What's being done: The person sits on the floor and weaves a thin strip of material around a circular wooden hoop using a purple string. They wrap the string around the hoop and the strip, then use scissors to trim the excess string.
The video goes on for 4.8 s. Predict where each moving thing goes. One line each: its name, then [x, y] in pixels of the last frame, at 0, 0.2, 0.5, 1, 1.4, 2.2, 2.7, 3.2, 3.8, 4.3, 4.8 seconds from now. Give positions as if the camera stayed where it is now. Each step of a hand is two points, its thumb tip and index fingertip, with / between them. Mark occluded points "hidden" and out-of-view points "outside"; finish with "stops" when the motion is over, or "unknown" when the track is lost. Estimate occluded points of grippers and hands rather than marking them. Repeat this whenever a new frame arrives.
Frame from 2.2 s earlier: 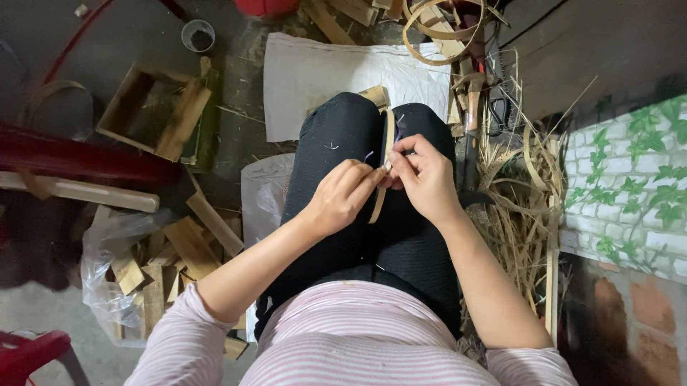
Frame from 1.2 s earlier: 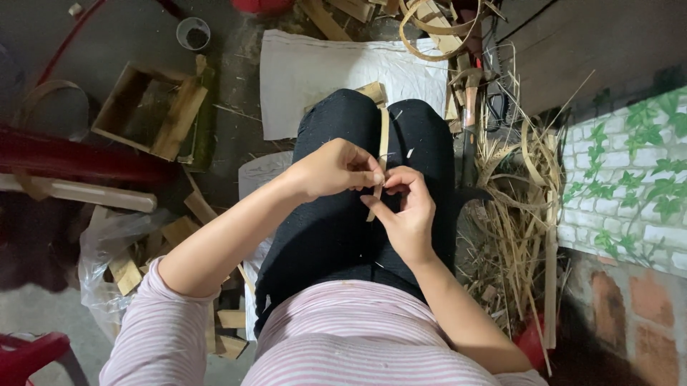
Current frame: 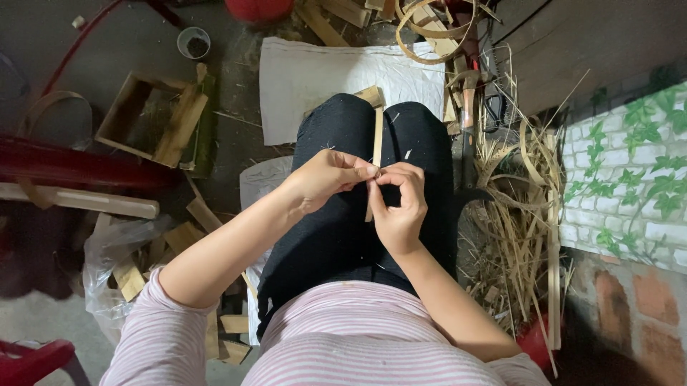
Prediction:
purple string: [378, 174] [379, 180] [385, 184] [385, 187] [377, 173] [377, 176] [373, 174] [377, 184] [373, 185] [368, 167] [374, 172]
left hand: [377, 172]/[379, 176] [378, 177]/[378, 179] [383, 177]/[382, 180] [379, 177]/[375, 180] [351, 171]/[348, 168] [367, 170]/[359, 182] [362, 176]/[360, 191] [352, 166]/[356, 183] [356, 164]/[358, 181] [343, 169]/[343, 187] [372, 158]/[360, 141]
right hand: [373, 174]/[380, 184] [379, 187]/[389, 195] [373, 193]/[391, 190] [409, 183]/[407, 208] [426, 174]/[422, 198] [399, 145]/[411, 167] [414, 143]/[417, 170] [397, 192]/[392, 179] [374, 177]/[382, 193] [369, 172]/[373, 163] [377, 174]/[378, 173]

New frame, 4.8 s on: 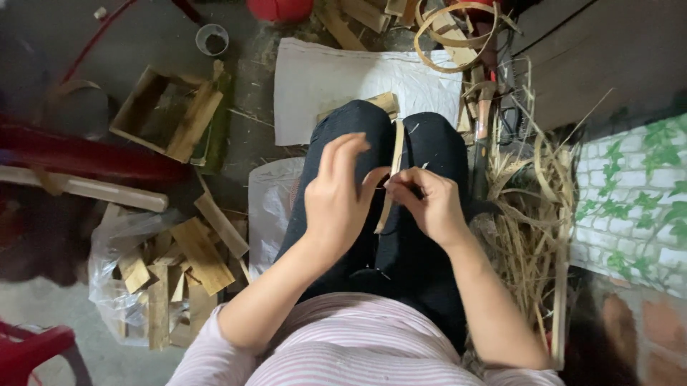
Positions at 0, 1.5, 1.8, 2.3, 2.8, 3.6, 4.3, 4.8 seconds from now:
thin bamboo hoop: [394, 174] [395, 172] [396, 174] [398, 176] [396, 177] [393, 178] [387, 176] [379, 139]
purple string: [386, 183] [389, 187] [393, 185] [396, 192] [397, 197] [396, 201] [386, 192] [371, 175]
left hand: [387, 170]/[377, 153] [388, 187]/[386, 186] [389, 187]/[393, 185] [388, 194]/[390, 191] [393, 201]/[394, 196] [392, 194]/[388, 199] [369, 181]/[362, 181] [361, 162]/[352, 149]
right hand: [389, 185]/[391, 184] [394, 177]/[393, 183] [397, 176]/[395, 182] [400, 200]/[419, 174] [399, 189]/[399, 199] [400, 205]/[408, 213] [404, 206]/[407, 205] [375, 181]/[370, 175]

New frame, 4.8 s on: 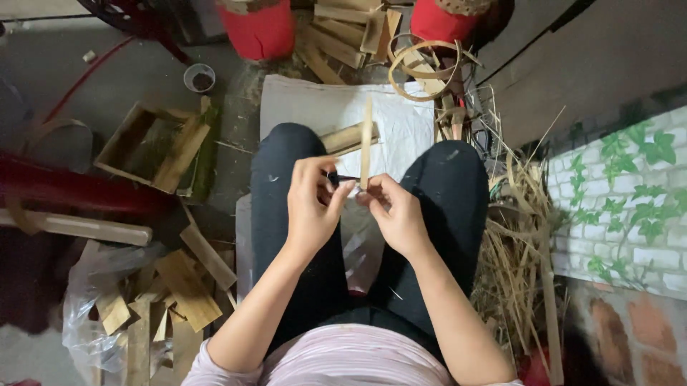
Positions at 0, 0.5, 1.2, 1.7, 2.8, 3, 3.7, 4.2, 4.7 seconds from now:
thin bamboo hoop: [365, 155] [348, 94] [360, 98] [365, 100] [373, 105] [374, 107] [373, 111] [372, 99] [379, 100]
purple string: [360, 190] [339, 158] [310, 114] [310, 110] [314, 117] [314, 120] [315, 124] [315, 118] [331, 131]
left hand: [350, 178]/[340, 165] [349, 131]/[356, 133] [325, 120]/[320, 105] [321, 110]/[317, 108] [324, 113]/[322, 112] [322, 114]/[320, 113] [325, 123]/[323, 119] [298, 93]/[307, 89] [318, 111]/[342, 122]
right hand: [363, 196]/[358, 190] [375, 141]/[385, 121] [406, 78]/[400, 86] [421, 84]/[416, 91] [434, 89]/[428, 97] [434, 90]/[427, 98] [430, 96]/[425, 103] [428, 89]/[420, 94] [427, 82]/[423, 90]

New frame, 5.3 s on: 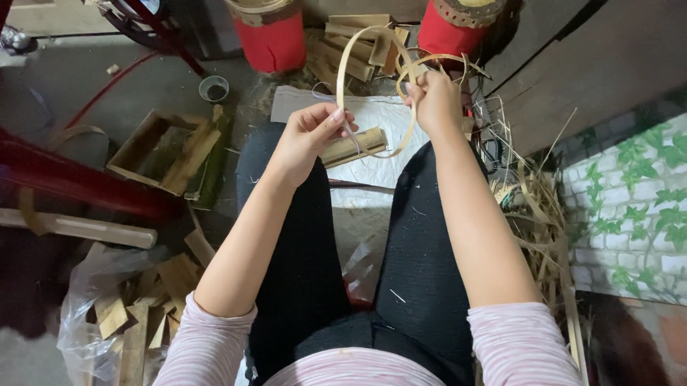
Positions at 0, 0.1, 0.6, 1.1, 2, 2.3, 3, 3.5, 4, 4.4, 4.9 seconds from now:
thin bamboo hoop: [377, 92] [375, 92] [356, 93] [357, 117] [364, 140] [351, 91] [351, 102] [361, 110] [356, 112] [354, 120] [370, 101]
purple string: [345, 122] [341, 117] [348, 104] [354, 92] [346, 111] [326, 101] [334, 95] [349, 99] [347, 95] [355, 98] [357, 106]
large scissors with black and blue handles: [491, 146] [491, 146] [491, 146] [491, 146] [491, 146] [491, 146] [491, 146] [498, 146] [510, 161] [508, 206] [628, 250]
left hand: [343, 113]/[352, 122] [342, 113]/[352, 122] [330, 113]/[335, 120] [351, 104]/[361, 100] [341, 112]/[352, 114] [330, 108]/[334, 113] [333, 100]/[342, 100] [349, 103]/[358, 103] [353, 110]/[356, 99] [353, 117]/[362, 120] [351, 121]/[363, 119]
right hand: [408, 84]/[410, 95] [407, 83]/[409, 96] [481, 81]/[493, 66] [456, 282]/[463, 280] [470, 284]/[482, 285] [464, 264]/[474, 261] [482, 172]/[493, 152] [494, 159]/[515, 158] [518, 190]/[523, 197] [499, 231]/[491, 215] [623, 216]/[626, 225]

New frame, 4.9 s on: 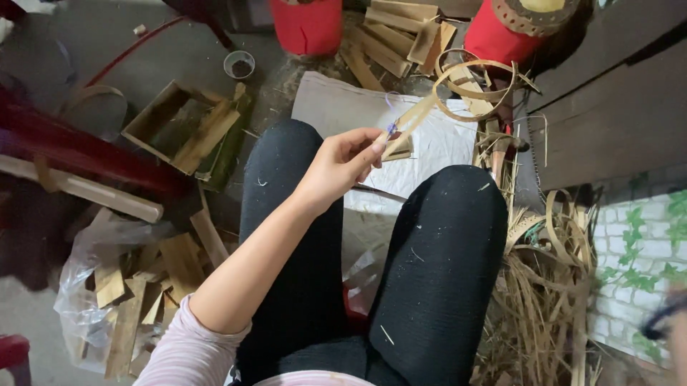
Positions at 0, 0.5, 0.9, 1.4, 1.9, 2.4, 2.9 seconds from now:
thin bamboo hoop: [408, 124] [427, 123] [427, 141] [402, 133] [406, 144] [423, 154] [438, 139]
purple string: [392, 128] [405, 140] [406, 158] [413, 169] [414, 152] [415, 132] [422, 139]
large scissors with black and blue handles: [663, 320] outside [498, 222] [482, 215] [470, 215] [547, 276] [467, 264]
left hand: [383, 144]/[396, 141] [388, 154]/[399, 143] [389, 167]/[403, 162] [394, 179]/[398, 170] [397, 181]/[402, 179] [388, 159]/[407, 136] [391, 167]/[405, 154]
right hand: [666, 281]/[666, 290] outside/[654, 302] [482, 261]/[530, 240] [475, 257]/[527, 221] [463, 260]/[517, 235] [564, 287]/[500, 276] [487, 296]/[460, 303]

